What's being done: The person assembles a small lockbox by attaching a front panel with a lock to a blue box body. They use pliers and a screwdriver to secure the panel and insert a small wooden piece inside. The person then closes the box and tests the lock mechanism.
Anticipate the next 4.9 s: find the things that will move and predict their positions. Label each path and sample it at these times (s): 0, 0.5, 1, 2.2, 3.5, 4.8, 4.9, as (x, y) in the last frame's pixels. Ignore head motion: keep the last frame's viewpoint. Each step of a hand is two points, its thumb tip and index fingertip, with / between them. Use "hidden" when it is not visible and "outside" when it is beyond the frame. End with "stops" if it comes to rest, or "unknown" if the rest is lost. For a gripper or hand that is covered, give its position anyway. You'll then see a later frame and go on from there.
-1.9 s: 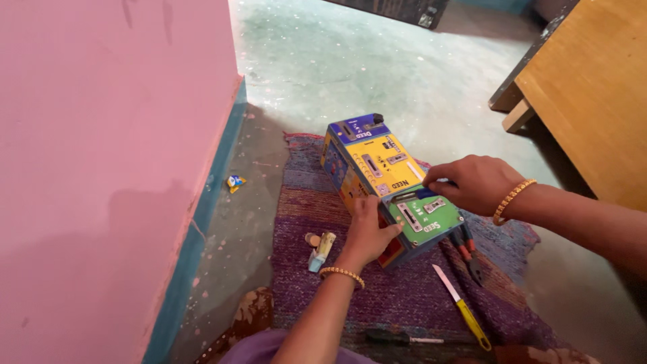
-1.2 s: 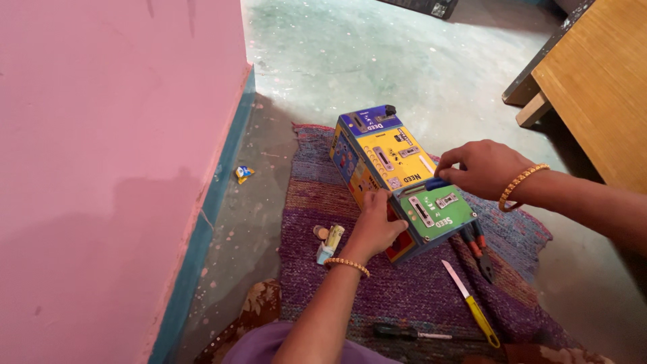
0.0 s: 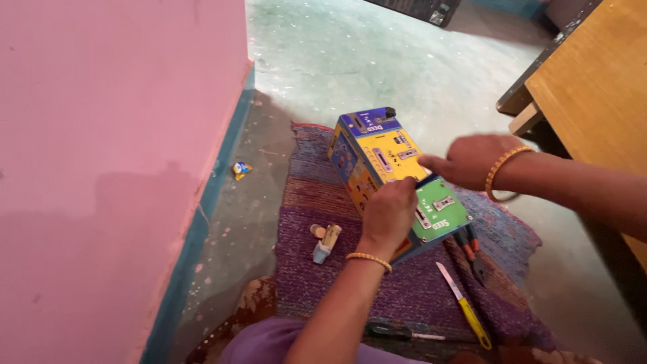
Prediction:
left hand: (411, 190)/(411, 187) (378, 179)/(381, 165) (420, 192)/(419, 175) (385, 193)/(393, 175) (415, 181)/(412, 188) (415, 198)/(408, 184) (417, 196)/(410, 189)
right hand: (427, 168)/(472, 189) (427, 164)/(439, 154) (436, 186)/(449, 173) (426, 170)/(448, 166) (452, 214)/(424, 199) (430, 181)/(439, 182) (427, 188)/(431, 185)

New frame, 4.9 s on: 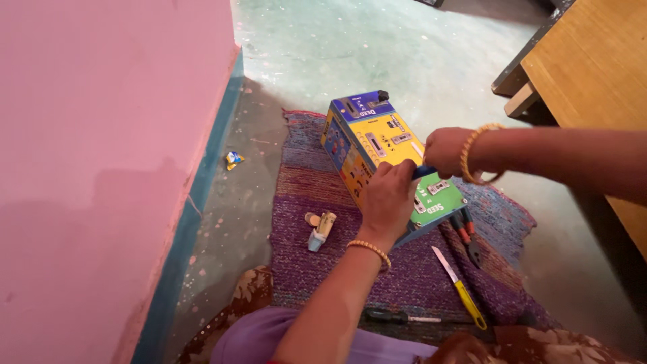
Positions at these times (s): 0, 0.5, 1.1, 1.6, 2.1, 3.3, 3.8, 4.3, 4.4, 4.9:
blue-handled screwdriver: (424, 171) (429, 169) (420, 171) (433, 160) hidden (400, 176) (449, 189) (509, 206) (508, 206) (438, 221)
left hand: (419, 180)/(411, 173) (414, 179)/(411, 165) (409, 179)/(407, 176) (416, 185)/(412, 166) (404, 177)/(403, 171) (393, 188)/(384, 178) (393, 198)/(388, 182) (411, 222)/(382, 191) stops
right hand: (428, 172)/(433, 168) (437, 172)/(453, 176) (446, 175)/(434, 164) (435, 147)/(444, 156) (443, 172)/(429, 159) (426, 176)/(428, 170) (431, 180)/(445, 183) (473, 227)/(444, 211) (466, 223)/(440, 210) (454, 224)/(443, 221)

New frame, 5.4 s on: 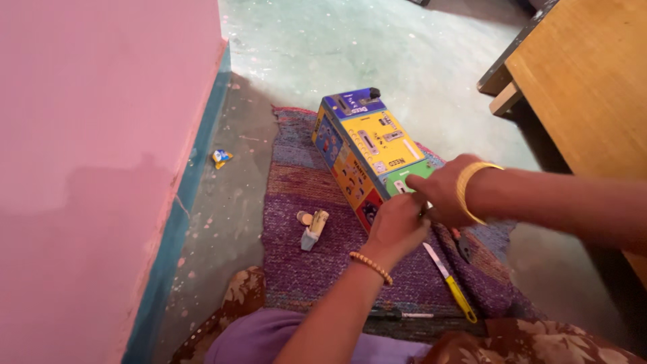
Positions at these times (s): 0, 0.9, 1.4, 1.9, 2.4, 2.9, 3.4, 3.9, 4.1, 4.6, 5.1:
blue-handled screwdriver: (431, 214) (445, 207) (451, 199) (439, 193) (450, 200) (451, 199) (451, 198) (452, 198) (451, 196) (444, 209) (450, 203)
left hand: (426, 217)/(422, 214) (435, 213)/(436, 199) (425, 221)/(420, 204) (426, 217)/(424, 206) (434, 222)/(421, 207) (421, 223)/(419, 211) (422, 219)/(424, 212) (426, 217)/(426, 204) (431, 214)/(431, 202) (423, 212)/(428, 212) (426, 210)/(428, 211)
right hand: (443, 212)/(433, 192) (441, 218)/(446, 194) (464, 178)/(462, 182) (447, 187)/(437, 182) (474, 179)/(468, 192) (462, 184)/(463, 196) (457, 184)/(462, 166) (478, 170)/(493, 206) (474, 169)/(499, 208) (463, 199)/(464, 205) (468, 183)/(470, 194)

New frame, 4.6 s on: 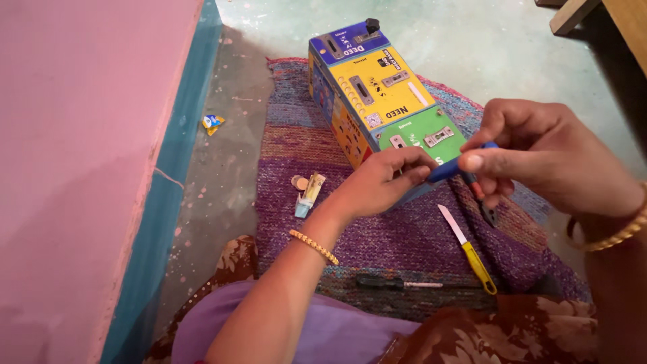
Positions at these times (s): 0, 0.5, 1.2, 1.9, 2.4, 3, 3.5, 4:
blue-handled screwdriver: (448, 169) (460, 159) (453, 152) (439, 163) (455, 146) (447, 155) (452, 152) (458, 150)
left hand: (428, 173)/(435, 172) (431, 170)/(435, 170) (429, 172)/(435, 162) (424, 164)/(431, 162) (439, 174)/(429, 160) (430, 171)/(441, 168) (429, 171)/(439, 156) (435, 180)/(446, 155)
right hand: (473, 154)/(476, 163) (484, 132)/(490, 146) (460, 124)/(478, 141) (451, 171)/(443, 158) (464, 121)/(500, 142) (474, 126)/(453, 139) (483, 113)/(476, 134) (477, 106)/(507, 140)

